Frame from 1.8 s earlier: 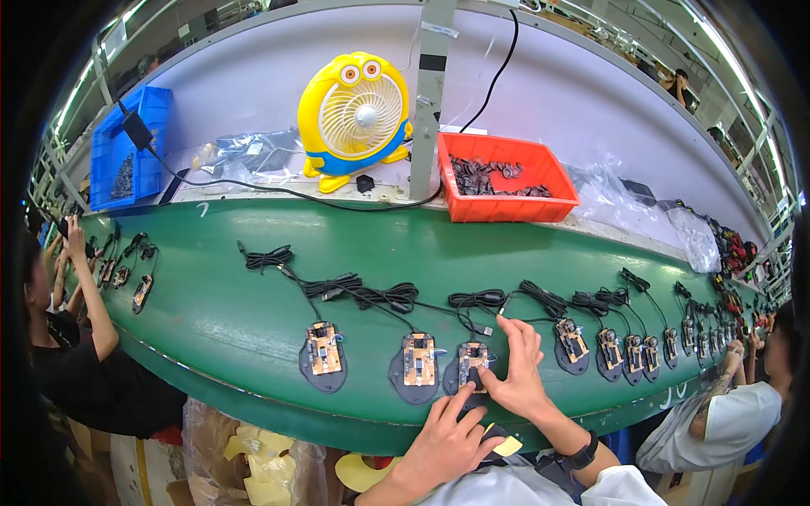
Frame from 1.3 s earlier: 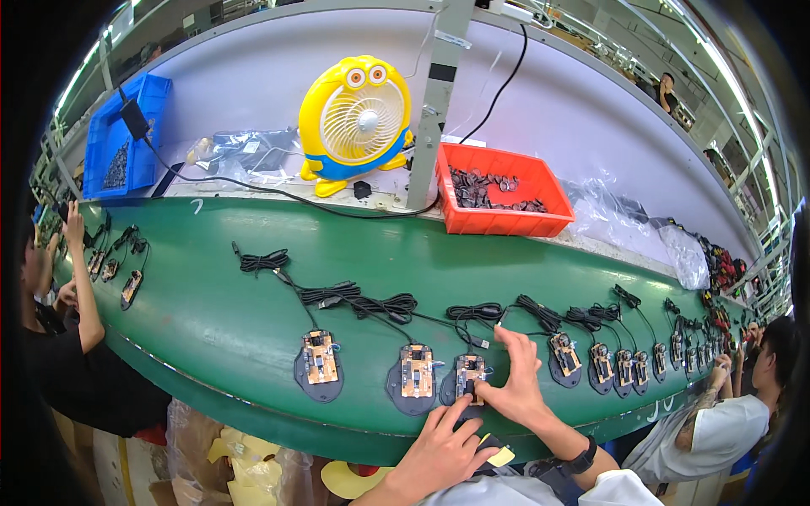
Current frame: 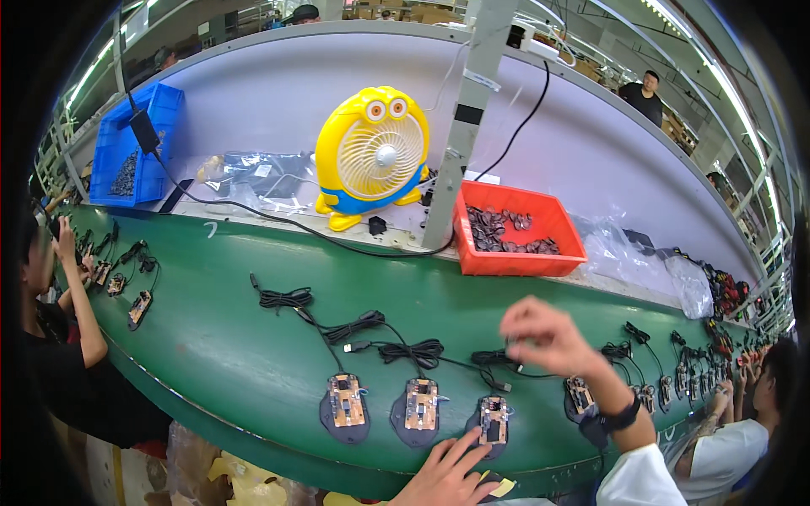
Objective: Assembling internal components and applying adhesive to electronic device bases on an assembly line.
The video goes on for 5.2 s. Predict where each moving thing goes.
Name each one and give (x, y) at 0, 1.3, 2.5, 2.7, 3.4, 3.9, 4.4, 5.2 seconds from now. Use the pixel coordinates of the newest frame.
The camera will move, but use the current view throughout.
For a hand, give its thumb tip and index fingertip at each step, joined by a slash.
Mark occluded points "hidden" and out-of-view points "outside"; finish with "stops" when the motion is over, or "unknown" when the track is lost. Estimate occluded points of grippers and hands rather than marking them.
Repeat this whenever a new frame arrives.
black adhesive foam strip with yellow backing: (495, 484) (496, 485) (461, 485) (461, 484) (457, 483) (438, 483) (451, 486) (398, 488)
wired mouse base with circuit board: (419, 410) (419, 410) (437, 416) (440, 414) (439, 414) (442, 416) (442, 417) (451, 418)
small black scroll wheel: (510, 342) hidden (442, 396) (441, 392) (442, 391) (453, 398) stops
left hand: (491, 491)/(480, 476) (493, 485)/(478, 467) (456, 479)/(442, 460) (462, 478)/(439, 466) (459, 477)/(430, 472) (436, 478)/(420, 468) (452, 476)/(433, 467) (383, 458)/(383, 460)
right hand: (512, 351)/(502, 333) (506, 400)/(504, 368) (453, 399)/(447, 390) (447, 401)/(443, 387) (443, 404)/(450, 380) (450, 406)/(446, 379) (446, 409)/(437, 369) (409, 477)/(408, 460)

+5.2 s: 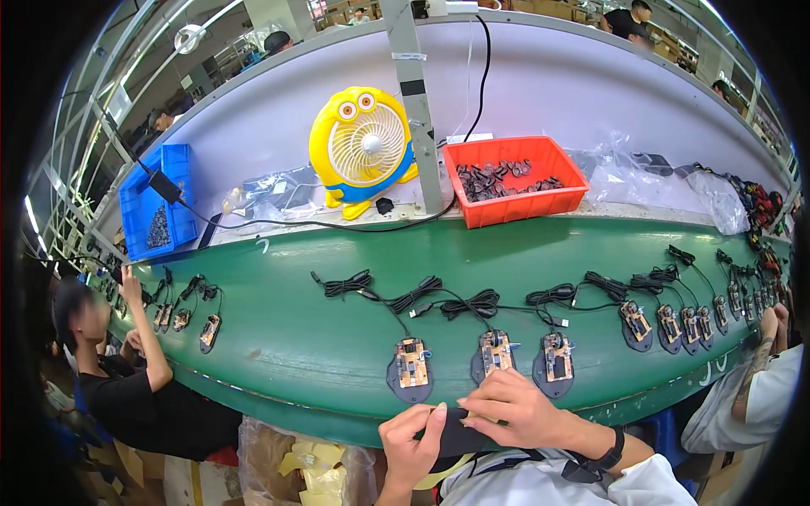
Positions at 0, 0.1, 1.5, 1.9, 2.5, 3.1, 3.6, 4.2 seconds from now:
black adhesive foam strip with yellow backing: (458, 435) (458, 435) (516, 436) (514, 433) (515, 434) (511, 435) (471, 427) (469, 434)
small black scroll wheel: hidden hidden hidden hidden hidden hidden (493, 187) (485, 170)
left hand: (441, 408)/(442, 411) (440, 407)/(439, 412) (513, 419)/(492, 415) (510, 414)/(487, 412) (511, 415)/(490, 411) (509, 418)/(487, 413) (454, 417)/(439, 412) (460, 422)/(445, 416)
right hand: (467, 422)/(463, 405) (467, 423)/(464, 407) (511, 367)/(509, 364) (508, 369)/(507, 364) (504, 361)/(509, 304) (518, 364)/(511, 309) (493, 194)/(491, 185) (486, 179)/(486, 168)

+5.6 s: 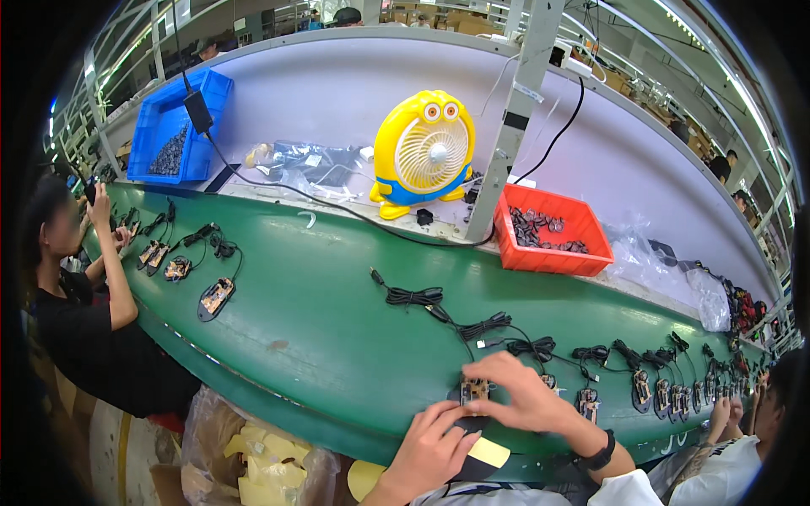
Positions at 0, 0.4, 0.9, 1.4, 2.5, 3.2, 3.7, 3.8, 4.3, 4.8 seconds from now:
black adhesive foam strip with yellow backing: (481, 458) (463, 460) (459, 462) (457, 457) (504, 463) stops
small black scroll wheel: (473, 381) (494, 375) stops
small black foam pad: hidden hidden hidden (462, 435) (488, 405) (490, 409) (489, 403) stops
left hand: (476, 436)/(461, 433) (453, 436)/(448, 438) (450, 435)/(440, 441) (451, 445)/(440, 445) (491, 460)/(476, 448) stops
right hand: (475, 403)/(469, 374) (464, 446)/(458, 432) (466, 445)/(466, 433) (484, 446)/(477, 437) (497, 403)/(495, 398) (496, 407)/(495, 401) (497, 406)/(497, 399) (495, 406)/(497, 399) (489, 400)/(506, 354) (495, 414)/(507, 364)

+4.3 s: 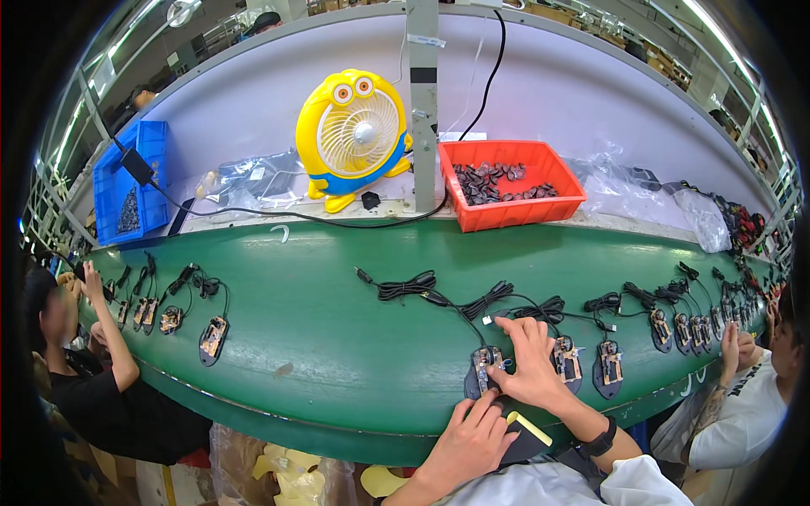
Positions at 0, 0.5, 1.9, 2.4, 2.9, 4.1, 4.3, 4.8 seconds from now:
black adhesive foam strip with yellow backing: (525, 438) (522, 440) (472, 435) (512, 480) outside outside outside outside
left hand: (513, 435)/(496, 425) (509, 437)/(493, 425) (487, 448)/(471, 447) (510, 486)/(494, 481) unknown

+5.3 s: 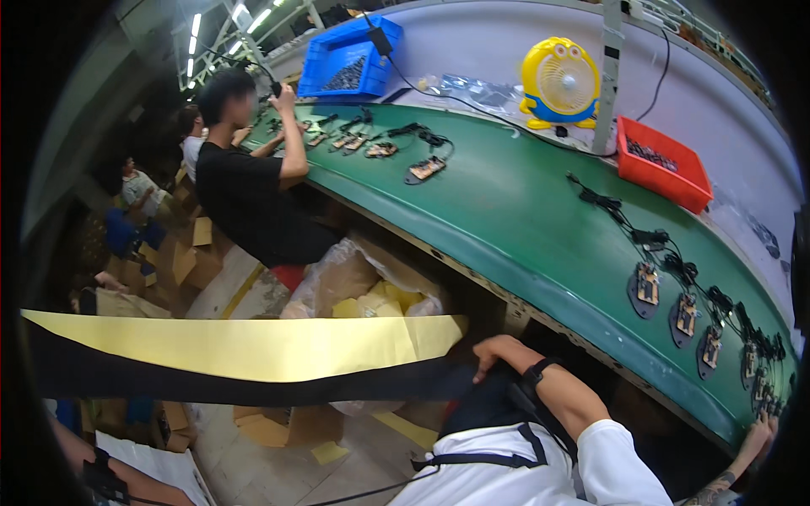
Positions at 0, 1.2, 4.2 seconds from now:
black adhesive foam strip with yellow backing: (247, 363) (180, 433) (334, 226)
right hand: (477, 383)/(484, 366) (483, 370)/(478, 362) (434, 346)/(462, 280)

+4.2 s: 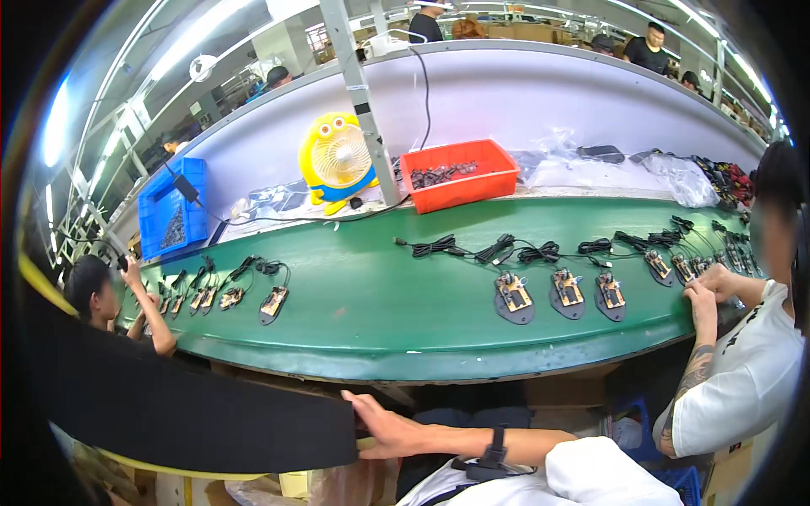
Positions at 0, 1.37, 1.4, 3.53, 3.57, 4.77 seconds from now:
black adhesive foam strip with yellow backing: (202, 417) (469, 395) (467, 392) (391, 353) (390, 352) (411, 354)
right hand: (358, 453)/(343, 389) (535, 438)/(543, 417) (531, 437)/(539, 413) (374, 337)/(395, 393) (374, 337)/(394, 393) (414, 333)/(415, 328)

